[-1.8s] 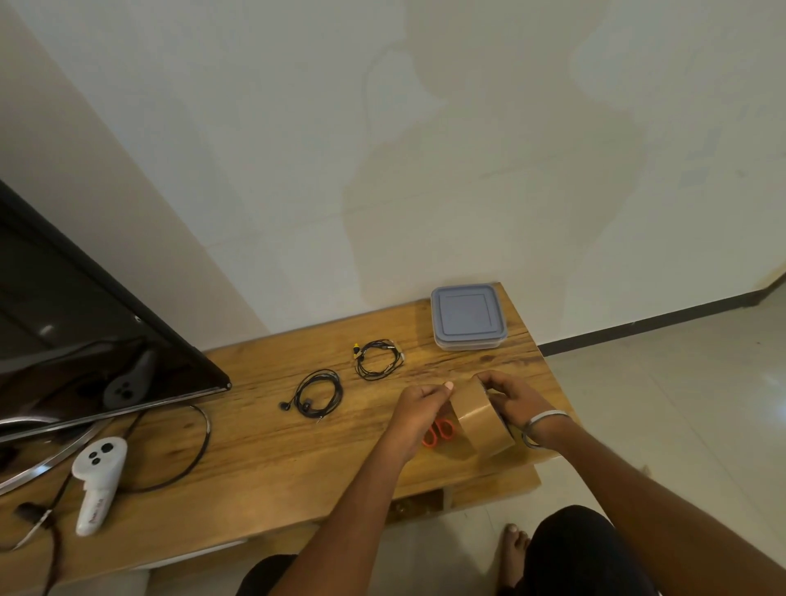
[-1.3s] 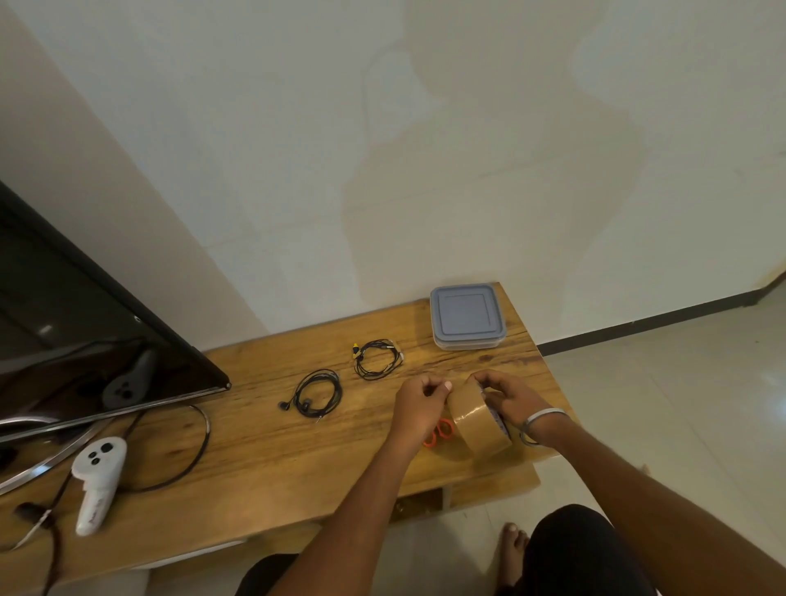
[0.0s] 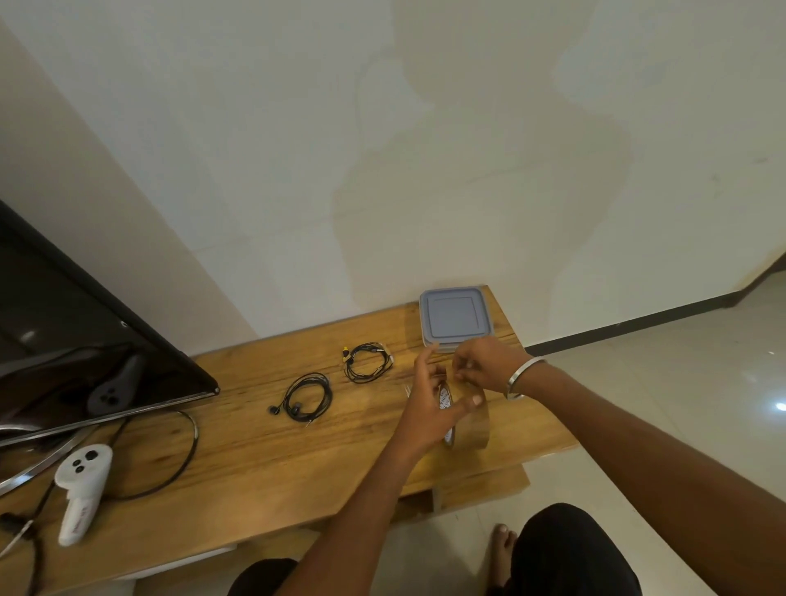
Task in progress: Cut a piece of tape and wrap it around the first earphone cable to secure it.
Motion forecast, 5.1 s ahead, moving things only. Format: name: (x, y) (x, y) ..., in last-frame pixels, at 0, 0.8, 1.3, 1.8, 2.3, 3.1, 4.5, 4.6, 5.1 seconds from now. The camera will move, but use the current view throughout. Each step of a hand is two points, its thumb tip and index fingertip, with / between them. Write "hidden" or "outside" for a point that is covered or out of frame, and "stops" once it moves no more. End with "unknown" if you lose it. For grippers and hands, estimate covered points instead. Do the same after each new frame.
brown packing tape roll: (467, 418) (460, 420) (462, 419) (462, 414) (462, 411) (460, 408) (448, 416) stops
orange-handled scissors: (426, 434) (426, 434) (426, 434) (426, 434) (421, 427) (405, 435) (495, 398) (494, 395) (497, 391)
left hand: (481, 396)/(444, 344) (476, 400)/(479, 384) (475, 397)/(475, 378) (472, 391)/(471, 372) (469, 381)/(467, 360) (465, 375)/(465, 355) (451, 387)/(461, 365) stops
right hand: (457, 369)/(454, 367) (457, 365)/(453, 367) (451, 368)/(447, 373) (449, 358)/(445, 343) (410, 451)/(409, 433) (415, 429)/(416, 422) (501, 421)/(518, 411) (499, 419)/(517, 407) (504, 415)/(523, 401)

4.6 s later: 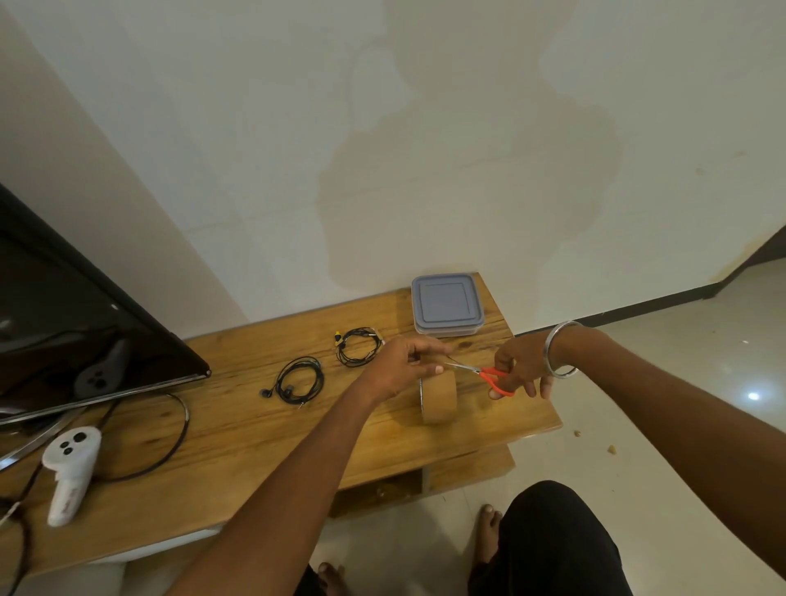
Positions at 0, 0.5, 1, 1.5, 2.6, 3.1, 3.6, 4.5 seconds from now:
orange-handled scissors: (485, 375) (487, 371) (481, 366) (473, 363) (467, 359) (466, 358) stops
right hand: (489, 398)/(506, 387) (494, 394)/(512, 382) (489, 387)/(502, 376) (482, 381)/(496, 368) (478, 374)/(484, 361) (478, 372)/(479, 357) (473, 371)/(476, 357) (472, 369)/(476, 358)

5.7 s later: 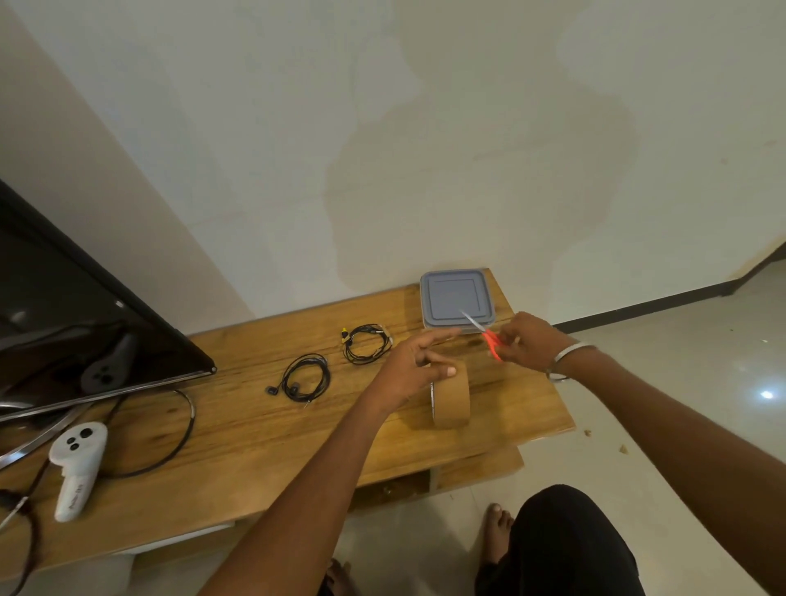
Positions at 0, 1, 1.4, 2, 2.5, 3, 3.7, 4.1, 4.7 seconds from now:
brown packing tape roll: (451, 397) (441, 402) (470, 389) stops
orange-handled scissors: (486, 335) (501, 361) stops
small piece of brown tape: (440, 339) (423, 330) (394, 334) (362, 362) (320, 387) (325, 400) (339, 385) (340, 381) (330, 385)
left hand: (454, 373)/(459, 329) (446, 371)/(414, 300) (402, 360)/(381, 306) (365, 387)/(356, 331) (321, 412)/(315, 352) (293, 410)/(312, 400) (324, 390)/(318, 383) (304, 394)/(308, 376) (320, 389)/(329, 393)
right hand: (489, 345)/(504, 357) (457, 380)/(448, 369) (468, 355)/(464, 350) (377, 355)/(375, 350) (338, 381)/(338, 380) (338, 396)/(338, 397) (347, 382)/(350, 383) (352, 378)/(354, 380) (338, 376)/(344, 391)

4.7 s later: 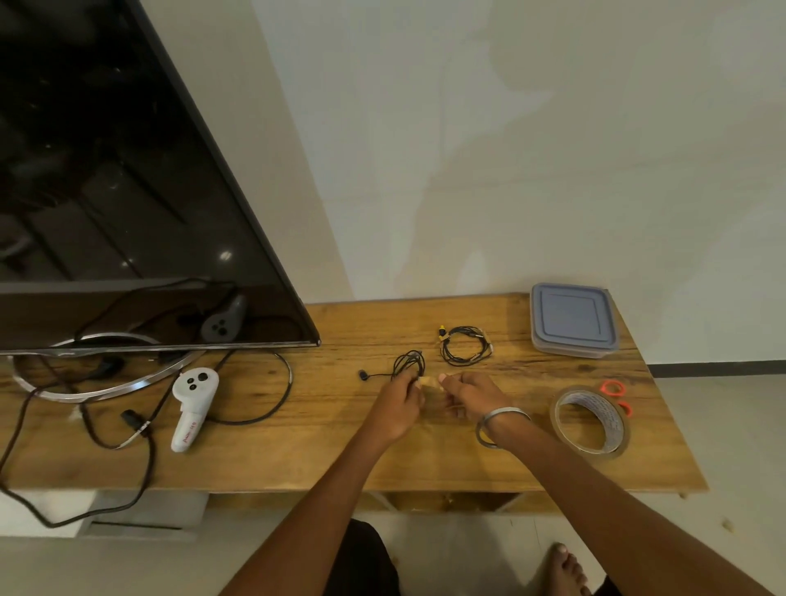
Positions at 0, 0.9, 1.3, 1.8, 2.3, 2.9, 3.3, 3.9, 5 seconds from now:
coiled black earphones: (409, 369) (416, 375) (425, 379) (430, 379) (429, 377) (426, 378) (422, 382) (411, 384) (424, 388)
left hand: (418, 383)/(427, 389) (415, 378)/(422, 400) (417, 380)/(430, 385) (422, 381)/(429, 380) (423, 381)/(425, 390) (420, 383)/(421, 389) (418, 380)/(421, 385) (415, 388)/(413, 390) (407, 409)/(417, 395)
right hand: (438, 375)/(444, 391) (430, 375)/(437, 391) (428, 384)/(429, 397) (432, 387)/(425, 393) (427, 384)/(427, 392) (429, 384)/(447, 373) (429, 385)/(422, 375) (423, 388)/(419, 377) (456, 392)/(441, 387)

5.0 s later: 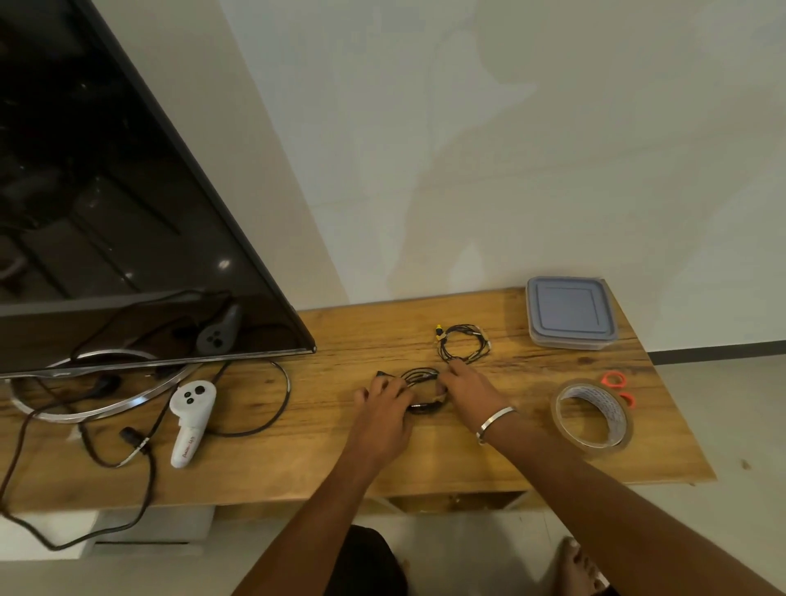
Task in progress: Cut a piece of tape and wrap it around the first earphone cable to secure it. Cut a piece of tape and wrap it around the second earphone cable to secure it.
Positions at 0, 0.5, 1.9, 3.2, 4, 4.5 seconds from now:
brown packing tape roll: (591, 415) (591, 415) (575, 426) (583, 424) (585, 440) (583, 438)
coiled black earphones: (422, 390) (407, 391) stops
left hand: (406, 411)/(416, 397) (395, 428)/(409, 399) (487, 418)/(508, 412) (605, 420)/(588, 364) (595, 409)/(603, 400) (594, 412)/(593, 390)
right hand: (456, 392)/(440, 387) (433, 388)/(422, 379) (542, 408)/(555, 384) (578, 386)/(576, 388) (576, 379)/(577, 382) (580, 377)/(577, 374)

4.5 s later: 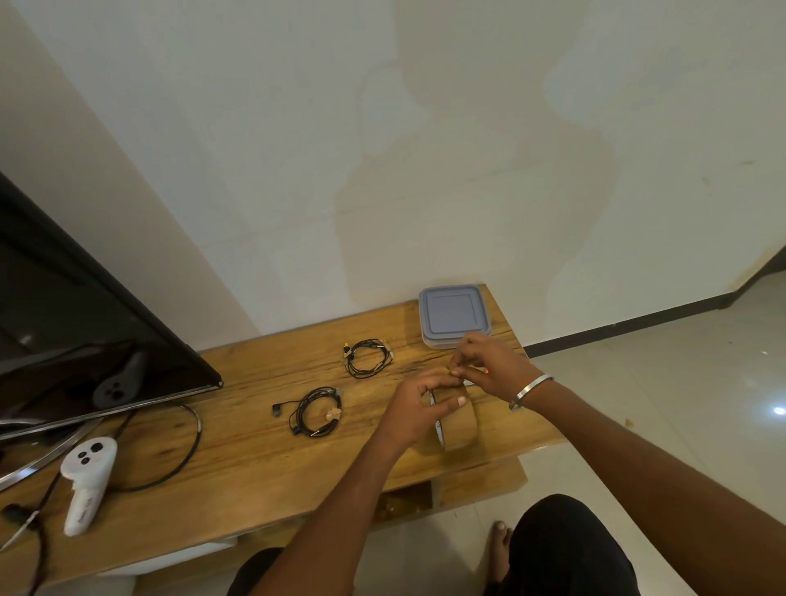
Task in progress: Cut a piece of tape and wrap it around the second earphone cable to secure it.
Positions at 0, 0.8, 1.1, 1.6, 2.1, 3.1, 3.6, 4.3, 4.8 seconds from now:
orange-handled scissors: (490, 376) (490, 376) (484, 380) (489, 385) (511, 391) (483, 373) (483, 369) (477, 381) (515, 379)
small piece of brown tape: hidden hidden hidden hidden hidden hidden hidden (453, 369) (441, 357)
left hand: (465, 397)/(465, 379) (462, 392)/(462, 370) (464, 392)/(462, 369) (464, 396)/(464, 370) (461, 385)/(459, 360) (464, 389)/(465, 364) (463, 390)/(464, 362) (462, 392)/(462, 356) (467, 388)/(455, 336)
right hand: (454, 370)/(452, 368) (511, 362)/(509, 361) (498, 376)/(495, 367) (488, 389)/(503, 382) (511, 417)/(521, 407) (491, 390)/(498, 374) (493, 380)/(492, 371) (487, 388)/(482, 380) (513, 383)/(538, 392)

